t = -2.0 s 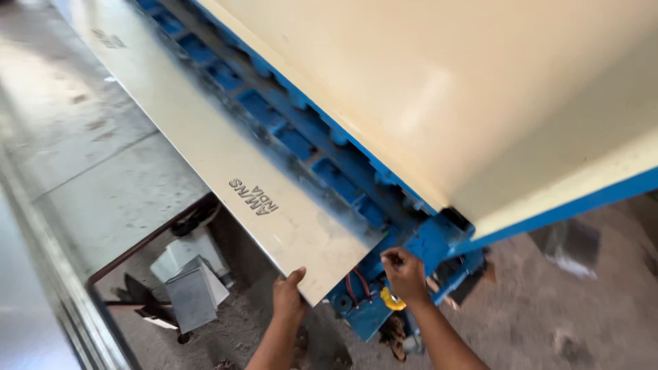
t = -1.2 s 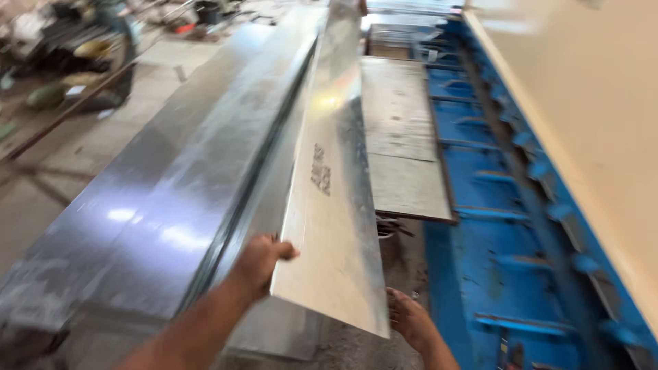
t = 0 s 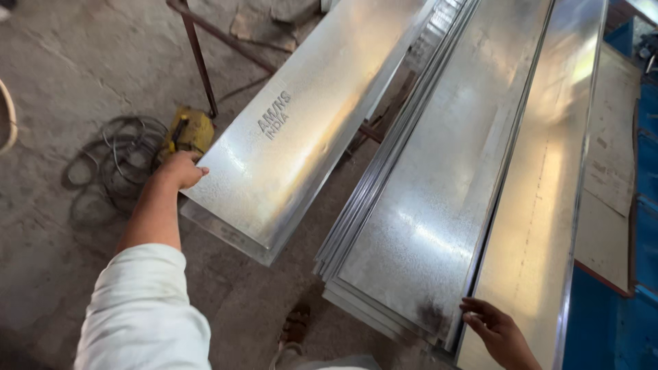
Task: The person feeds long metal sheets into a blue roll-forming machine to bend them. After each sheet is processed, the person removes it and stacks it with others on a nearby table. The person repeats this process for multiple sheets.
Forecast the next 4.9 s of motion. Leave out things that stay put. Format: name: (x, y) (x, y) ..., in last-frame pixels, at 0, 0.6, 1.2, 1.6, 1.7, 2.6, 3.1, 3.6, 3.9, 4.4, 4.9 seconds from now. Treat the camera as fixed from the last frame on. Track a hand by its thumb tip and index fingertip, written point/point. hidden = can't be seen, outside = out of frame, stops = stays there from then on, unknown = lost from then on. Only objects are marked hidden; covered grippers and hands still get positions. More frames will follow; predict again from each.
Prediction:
long metal sheet stamped AM/NS INDIA: (308, 103) (305, 117) (278, 118) (320, 114) (320, 114) (320, 114) (320, 114) (320, 114) (320, 114) (320, 114) hidden
long plain galvanized metal sheet: (543, 170) (543, 170) (543, 170) (584, 235) (604, 240) outside outside outside outside outside outside
left hand: (207, 169)/(195, 156) (214, 188)/(184, 180) (224, 197)/(205, 187) (439, 329)/(423, 321) (450, 321)/(436, 310) (522, 354)/(517, 360) (556, 361)/(551, 365) (551, 348)/(542, 351) (587, 329)/(569, 332) (654, 311)/(636, 295) (541, 334)/(526, 341)
right hand: (469, 315)/(465, 303) (459, 326)/(457, 315) (451, 321)/(451, 313) (532, 363)/(532, 360) outside/(533, 369) (566, 352)/(559, 329) (561, 337)/(569, 302) outside/(619, 345) outside/(621, 363) outside outside

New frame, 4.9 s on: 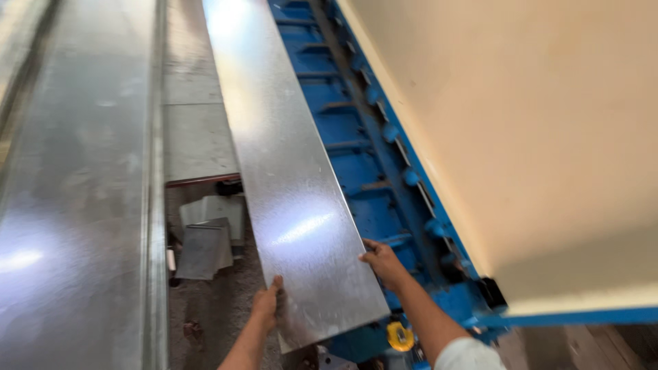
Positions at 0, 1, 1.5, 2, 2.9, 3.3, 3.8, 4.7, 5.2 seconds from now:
long plain galvanized metal sheet: (276, 154) (329, 154) (331, 157) (354, 157) (375, 175) (368, 162) (350, 150) (362, 158) (363, 158)
left hand: (280, 275)/(282, 289) (334, 256)/(331, 253) (330, 280)/(309, 282) (354, 283)/(350, 292) (370, 274)/(364, 283) (366, 279)/(364, 282) (364, 285)/(364, 287) (366, 281)/(368, 281) (364, 286)/(364, 280)
right hand: (359, 259)/(355, 240) (406, 302)/(408, 297) (412, 302)/(416, 293) (414, 301)/(416, 295) (412, 301)/(411, 295) (409, 301)/(407, 283) (407, 305)/(400, 291) (407, 306)/(401, 299) (405, 304)/(401, 300)

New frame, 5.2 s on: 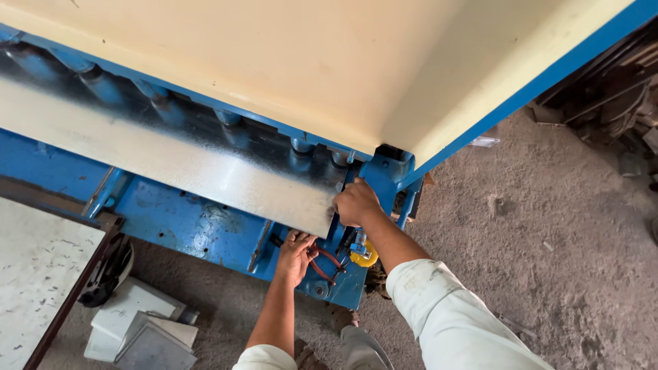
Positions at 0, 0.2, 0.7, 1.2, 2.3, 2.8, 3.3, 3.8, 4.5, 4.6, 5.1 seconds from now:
long plain galvanized metal sheet: (164, 149) (160, 150) (156, 146) (165, 150) (146, 145) (140, 151) (96, 240) outside outside outside outside
left hand: (309, 238)/(305, 231) (312, 238)/(305, 231) (313, 238)/(307, 228) (311, 239)/(306, 229) (310, 238)/(307, 229) (308, 238)/(307, 238) (255, 321)/(254, 309) outside unknown
right hand: (348, 213)/(344, 214) (350, 213)/(344, 213) (351, 214)/(343, 213) (351, 213)/(345, 212) (350, 215)/(342, 213) (348, 216)/(341, 218) (294, 202)/(301, 187) (199, 346)/(200, 351) outside outside outside

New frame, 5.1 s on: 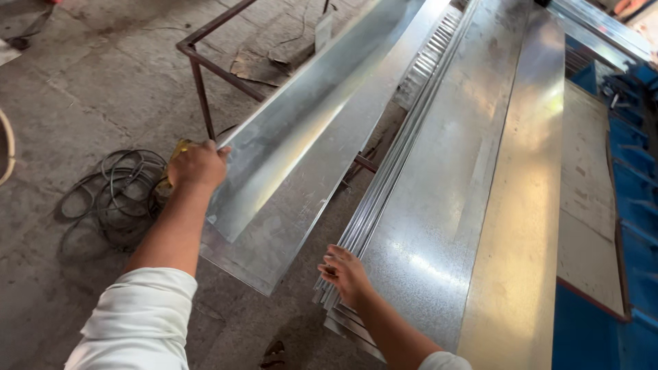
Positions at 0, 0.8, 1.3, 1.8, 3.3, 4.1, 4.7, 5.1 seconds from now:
long plain galvanized metal sheet: (303, 113) (290, 145) (294, 150) (344, 118) stops
long plain galvanized metal sheet: (524, 175) (524, 175) (524, 175) (524, 175) (470, 210) (526, 210) (515, 198) (509, 189)
left hand: (227, 149)/(210, 152) (205, 197)/(179, 188) (228, 219)/(203, 207) (422, 317)/(413, 309) (405, 362)/(401, 366) outside (487, 344)/(469, 337) (471, 334)/(460, 321)
right hand: (328, 255)/(332, 246) (333, 257)/(334, 247) (354, 274)/(356, 261) outside outside outside outside outside

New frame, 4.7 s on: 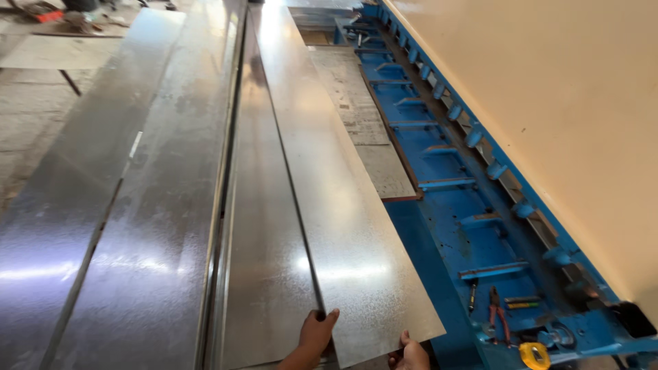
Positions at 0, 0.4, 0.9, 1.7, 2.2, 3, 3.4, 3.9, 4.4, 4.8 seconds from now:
long plain galvanized metal sheet: (324, 175) (317, 171) (334, 180) (383, 188) (399, 196) (416, 206) (433, 197) (467, 205) (480, 213) (473, 216)
left hand: (337, 313)/(330, 317) (331, 312)/(326, 306) (358, 307)/(330, 314) (388, 297)/(373, 312) (436, 311)/(428, 328) (439, 302)/(414, 303) (465, 299)/(448, 299) (503, 306)/(500, 313) (517, 297)/(515, 306) (512, 293)/(511, 303)
right hand: (403, 326)/(396, 328) (431, 304)/(436, 308) (431, 272)/(429, 281) (474, 288)/(473, 298) (520, 293)/(522, 297) (530, 311)/(534, 302) (564, 329)/(564, 326) (571, 330)/(574, 331) (580, 328)/(583, 329) (574, 331)/(574, 332)

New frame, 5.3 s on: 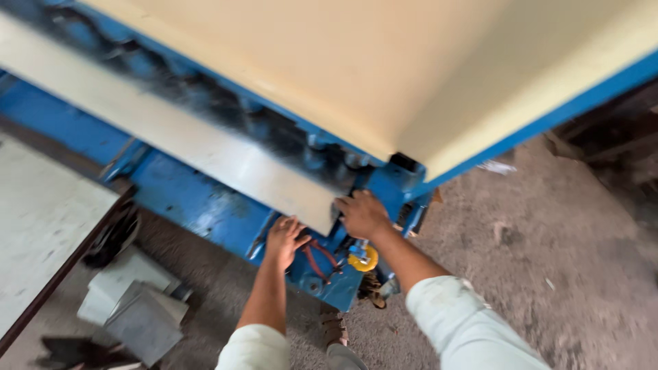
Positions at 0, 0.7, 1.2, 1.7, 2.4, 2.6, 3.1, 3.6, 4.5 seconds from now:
long plain galvanized metal sheet: (175, 118) (148, 128) (146, 119) (171, 122) (176, 123) (179, 123) (180, 126) (182, 127) (143, 133)
left hand: (294, 219)/(294, 218) (298, 222)/(300, 223) (296, 228)/(298, 223) (296, 226)/(300, 222) (295, 225)/(299, 218) (295, 225)/(299, 218) (293, 227)/(297, 220) (293, 226)/(296, 220) (304, 230)/(305, 235)
right hand: (342, 222)/(337, 207) (345, 219)/(335, 217) (347, 223)/(339, 220) (350, 221)/(343, 219) (351, 222)/(343, 218) (350, 222)/(343, 218) (350, 224)/(342, 220) (351, 223)/(341, 219) (323, 231)/(322, 213)

